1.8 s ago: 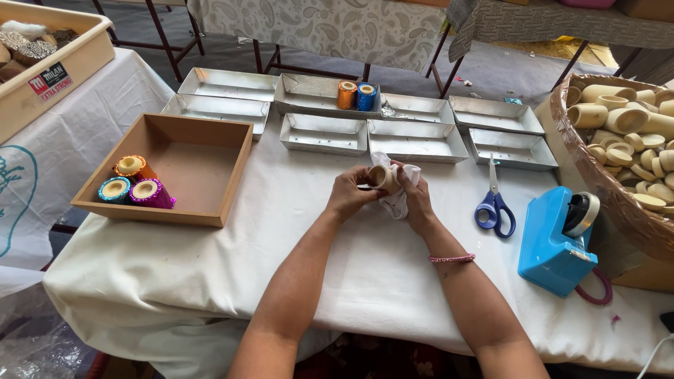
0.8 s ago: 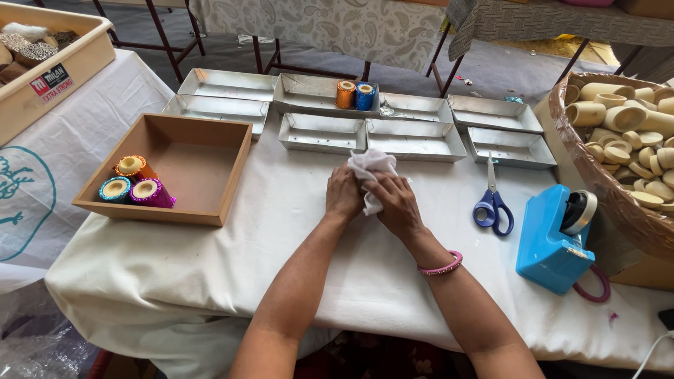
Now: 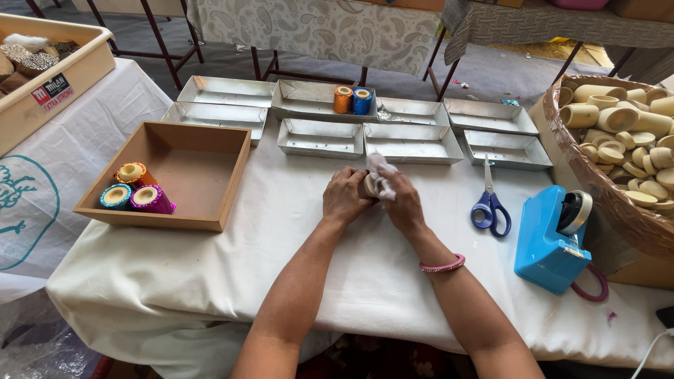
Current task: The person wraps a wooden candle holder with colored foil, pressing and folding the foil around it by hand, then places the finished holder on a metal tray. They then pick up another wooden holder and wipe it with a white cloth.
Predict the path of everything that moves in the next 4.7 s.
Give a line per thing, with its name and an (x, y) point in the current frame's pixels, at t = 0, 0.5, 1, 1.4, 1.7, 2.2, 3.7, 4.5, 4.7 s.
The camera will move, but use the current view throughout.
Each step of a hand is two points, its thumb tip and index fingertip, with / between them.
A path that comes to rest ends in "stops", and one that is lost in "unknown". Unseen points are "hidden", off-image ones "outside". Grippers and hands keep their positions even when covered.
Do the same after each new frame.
plain wooden candle holder: (369, 186) (359, 179) (369, 178) (377, 185) (376, 180) (356, 174) (364, 185) (362, 179) (361, 174)
white cloth: (381, 176) (386, 180) (387, 172) (394, 184) (394, 179) (394, 158) (372, 187) (377, 186) (381, 176)
left hand: (374, 201)/(366, 174) (373, 190)/(354, 171) (373, 170)/(370, 173) (386, 195)/(375, 172) (373, 172)/(369, 169) (350, 159)/(349, 171) (364, 170)/(364, 169) (361, 164)/(357, 168) (353, 158)/(355, 172)
right hand: (382, 186)/(379, 173) (388, 191)/(388, 181) (378, 184)/(385, 160) (390, 173)/(396, 172) (387, 181)/(397, 172) (394, 162)/(398, 151) (380, 187)/(377, 169) (375, 192)/(379, 177) (385, 190)/(384, 169)

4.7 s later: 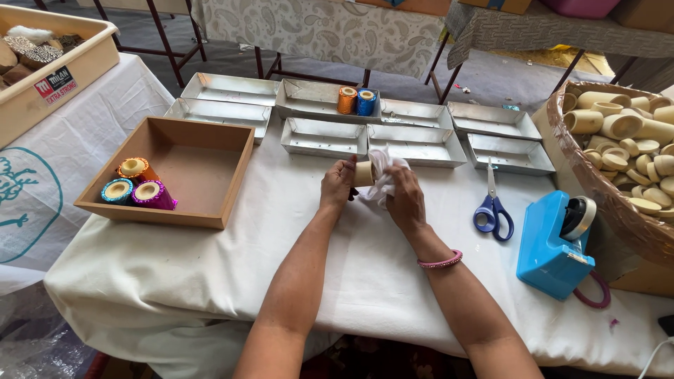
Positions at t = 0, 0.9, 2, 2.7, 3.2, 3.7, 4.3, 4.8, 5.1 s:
plain wooden candle holder: (362, 174) (367, 181) (358, 176) (359, 186) (357, 187) (360, 185) (372, 163) (360, 172) (370, 179)
white cloth: (382, 176) (378, 184) (376, 191) (372, 200) (371, 201) (374, 200) (386, 175) (382, 173) (383, 182)
left hand: (355, 158)/(357, 172) (368, 172)/(367, 169) (365, 169)/(358, 164) (576, 356)/(607, 343) (612, 361)/(630, 369) unknown
right hand: (387, 190)/(386, 169) (384, 181)/(381, 167) (371, 188)/(370, 175) (368, 196)/(370, 180) (367, 197)/(370, 183) (369, 194)/(374, 180) (382, 171)/(383, 166) (384, 183)/(381, 166) (381, 182)/(379, 166)

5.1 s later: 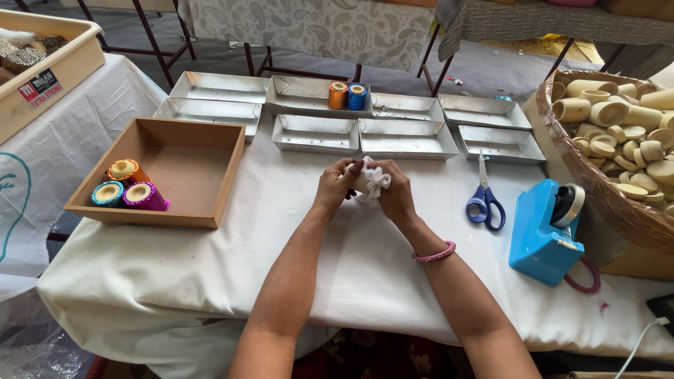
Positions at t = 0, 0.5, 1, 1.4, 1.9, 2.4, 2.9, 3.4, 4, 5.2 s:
plain wooden candle holder: (360, 179) (359, 167) (352, 166) (347, 168) (358, 174) (355, 176) (358, 175) (343, 165) (359, 168) (357, 168)
left hand: (361, 163)/(363, 167) (363, 170)/(358, 156) (356, 162)/(345, 160) (356, 166)/(351, 157) (366, 189)/(352, 158) (359, 187)/(358, 166) (357, 181)/(360, 165) (360, 166)/(346, 156) (366, 173)/(359, 157) (353, 163)/(354, 155)
right hand: (372, 182)/(369, 166) (378, 170)/(371, 165) (369, 182)/(371, 159) (362, 183)/(361, 161) (371, 180)/(372, 166) (361, 190)/(360, 176) (360, 191)/(362, 179) (365, 184)/(371, 155) (376, 173)/(381, 158) (366, 180)/(372, 162)

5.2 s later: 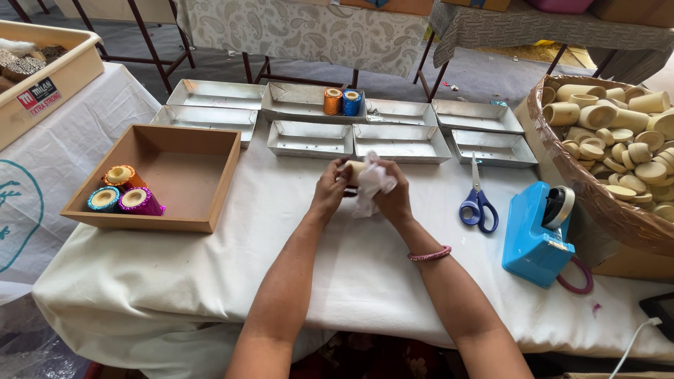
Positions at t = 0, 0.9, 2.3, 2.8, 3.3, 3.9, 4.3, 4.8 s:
white cloth: (372, 183) (363, 188) (358, 187) (362, 188) (363, 186) (369, 179) (373, 182) (366, 180)
left hand: (352, 169)/(352, 160) (344, 164)/(352, 169) (341, 165)/(351, 170) (345, 166)/(349, 173) (343, 167)/(349, 168) (355, 170)/(359, 162) (362, 178)/(360, 164) (359, 190)/(356, 172)
right hand: (365, 185)/(371, 167) (356, 195)/(360, 171) (354, 202)/(355, 175) (353, 203)/(357, 174) (356, 197)/(359, 173) (365, 190)/(368, 165) (367, 185)/(371, 168) (358, 199)/(353, 176)

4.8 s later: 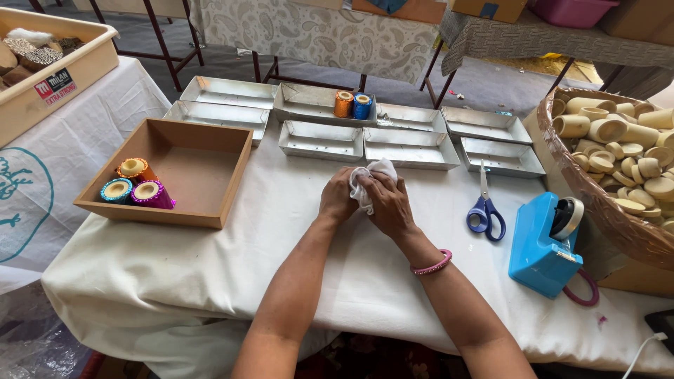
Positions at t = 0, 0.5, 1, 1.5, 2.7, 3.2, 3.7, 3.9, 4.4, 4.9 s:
white cloth: (372, 181) (366, 180) (374, 181) (376, 183) (368, 183) (377, 186) (364, 183) (382, 185) (376, 193) (382, 197)
left hand: (364, 191)/(362, 173) (359, 195)/(355, 173) (361, 184)/(352, 163) (365, 171)/(361, 163) (355, 167)/(350, 172) (365, 177)/(358, 166) (347, 162)/(354, 169) (369, 180)/(369, 162) (356, 165)/(358, 172) (371, 179)/(369, 167)
right hand: (363, 200)/(360, 177) (364, 198)/(365, 179) (367, 195)/(371, 180) (373, 186)/(382, 157) (367, 192)/(371, 171) (378, 187)/(374, 169) (363, 193)/(364, 171) (378, 183)/(381, 167) (377, 187)/(377, 172) (382, 189)/(379, 172)

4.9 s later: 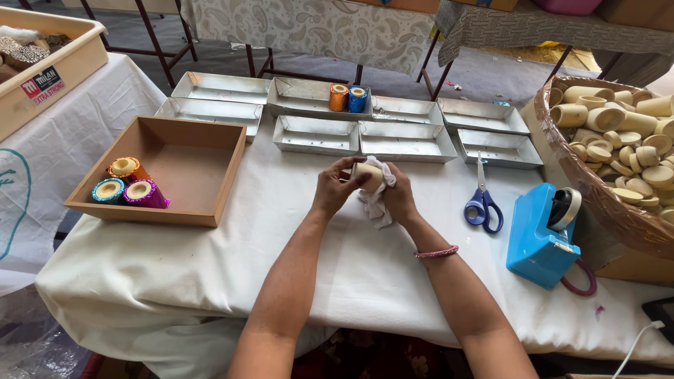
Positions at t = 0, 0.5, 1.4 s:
white cloth: (378, 191) (374, 189) (371, 171)
left hand: (367, 173)/(365, 161) (360, 168)/(354, 154) (358, 161)/(363, 158)

